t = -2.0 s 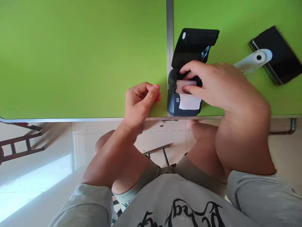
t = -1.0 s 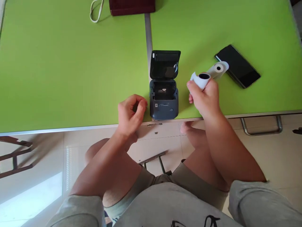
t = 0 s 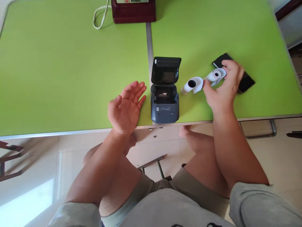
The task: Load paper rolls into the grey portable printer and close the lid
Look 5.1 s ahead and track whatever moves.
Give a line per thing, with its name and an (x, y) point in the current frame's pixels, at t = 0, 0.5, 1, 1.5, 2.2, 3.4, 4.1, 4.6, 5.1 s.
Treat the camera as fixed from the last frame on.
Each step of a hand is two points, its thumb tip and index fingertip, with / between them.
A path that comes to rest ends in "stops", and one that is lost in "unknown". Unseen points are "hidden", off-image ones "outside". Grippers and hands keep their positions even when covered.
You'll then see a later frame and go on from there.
white paper roll with narrow core: (215, 77) (228, 63) (173, 88) (167, 91) (166, 110) stops
left hand: (118, 92)/(138, 86) (114, 90)/(136, 86) (101, 89)/(136, 90) (131, 91)/(145, 90) (163, 112)/(151, 81) (165, 114)/(156, 82) (162, 127)/(154, 94) (163, 127)/(153, 95) (164, 127)/(152, 96)
right hand: (205, 82)/(218, 64) (208, 75)/(230, 58) (172, 92)/(165, 84) (168, 94)/(164, 90) (170, 97)/(169, 99) (169, 98)/(182, 111) (166, 96)/(184, 116) (164, 106)/(187, 117) (171, 85)/(169, 92)

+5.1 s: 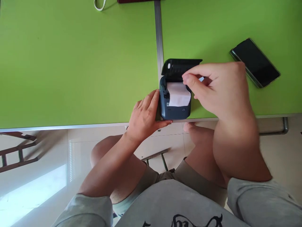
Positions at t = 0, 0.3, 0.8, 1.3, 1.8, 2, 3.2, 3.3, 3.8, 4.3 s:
white paper roll with wide black core: (206, 77) (206, 77) (206, 77) (206, 77) (206, 77) (206, 77) (201, 90) (201, 90) (207, 81) (178, 87)
white paper roll with narrow core: (178, 92) (176, 93) (184, 82) (259, 62) (237, 76) stops
left hand: (172, 122)/(161, 90) (171, 122)/(161, 90) (171, 123)/(161, 91) (171, 122)/(159, 91) (173, 120)/(159, 89) (173, 120)/(159, 90) (171, 118)/(165, 89) (172, 119)/(166, 91) (172, 90)/(168, 69) (166, 76)/(170, 68)
right hand: (185, 77)/(180, 85) (178, 91)/(173, 90) (187, 88)/(181, 73) (242, 60)/(254, 59) (230, 78)/(246, 59) (199, 82)/(202, 64) (193, 92)/(200, 82) (194, 92)/(201, 83) (199, 88)/(206, 75) (181, 91)/(178, 89)

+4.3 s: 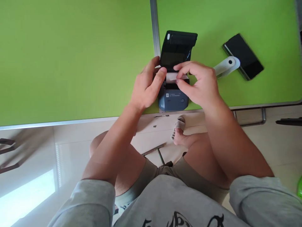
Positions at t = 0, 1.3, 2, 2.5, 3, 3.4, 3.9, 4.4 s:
white paper roll with wide black core: (176, 78) (177, 96) (177, 96) (177, 96) (177, 96) (177, 96) (175, 84) (229, 58)
left hand: (164, 66)/(167, 59) (173, 84)/(170, 62) (167, 94)/(160, 79) (171, 114)/(160, 80) (170, 114)/(161, 80) (172, 113)/(160, 79) (172, 115)/(161, 81) (158, 105)/(153, 68)
right hand: (178, 83)/(175, 80) (174, 81)/(172, 70) (177, 80)/(176, 66) (177, 81)/(175, 65) unknown

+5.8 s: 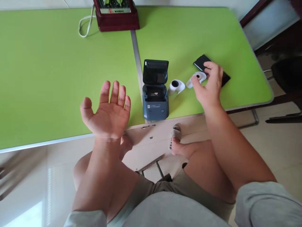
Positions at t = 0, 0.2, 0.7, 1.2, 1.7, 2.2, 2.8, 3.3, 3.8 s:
white paper roll with narrow core: (196, 79) (194, 80) (159, 83) (158, 92) (154, 98) (157, 109) stops
left hand: (88, 93)/(107, 85) (92, 95)/(110, 89) (100, 94)/(117, 92) (115, 91)/(115, 115) (128, 97)/(128, 102) (155, 110)/(145, 92) (157, 115)/(146, 91) (156, 115)/(146, 88) (157, 123)/(146, 90)
right hand: (198, 79)/(205, 63) (188, 85)/(192, 73) (166, 87)/(160, 73) (160, 95)/(156, 89) (155, 96)/(153, 102) (168, 88)/(165, 83) (165, 88)/(174, 108) (158, 96)/(171, 111) (163, 95)/(165, 100)

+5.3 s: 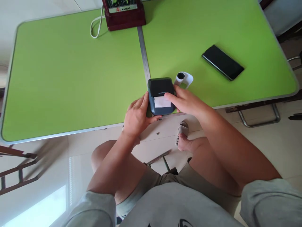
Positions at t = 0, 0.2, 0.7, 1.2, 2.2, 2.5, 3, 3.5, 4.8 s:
grey portable printer with black lid: (161, 96) (162, 95) (162, 92) stops
white paper roll with wide black core: (182, 79) (182, 79) (182, 79) (182, 79) (182, 79) (182, 79) (182, 79) (185, 76) (163, 91)
white paper roll with narrow core: (162, 102) (162, 102) (162, 102) (161, 93) (212, 68) (203, 70) stops
right hand: (163, 94)/(166, 93) (167, 92)/(169, 78) (168, 87)/(163, 82) (167, 91)/(158, 85) (208, 66)/(209, 67) (196, 75)/(203, 70) (181, 81)/(182, 65) (176, 79)/(186, 58) (168, 95)/(167, 96)

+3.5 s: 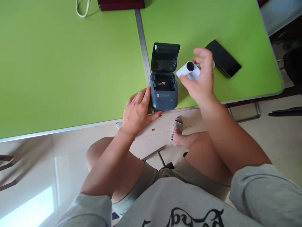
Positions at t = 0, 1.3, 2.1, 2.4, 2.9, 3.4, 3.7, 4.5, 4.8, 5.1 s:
white paper roll with wide black core: (188, 71) (165, 86) (167, 96) (167, 96) (167, 96) (167, 96) (167, 96) (167, 96) (167, 96) (165, 86)
left hand: (162, 112)/(151, 86) (161, 112)/(153, 85) (160, 112)/(161, 94) (160, 112)/(158, 89) (160, 112)/(155, 89) (166, 112)/(147, 86) (165, 111)/(148, 84) (165, 111)/(148, 85) (164, 112)/(148, 86) (163, 111)/(149, 87)
right hand: (178, 73)/(189, 51) (169, 90)/(169, 91) (188, 54)/(184, 56) (167, 77)/(166, 73) (165, 84)/(162, 73) (176, 72)/(169, 71) (176, 70)/(169, 72) (164, 90)/(165, 71) (174, 58)/(170, 60) (159, 81)/(162, 82)

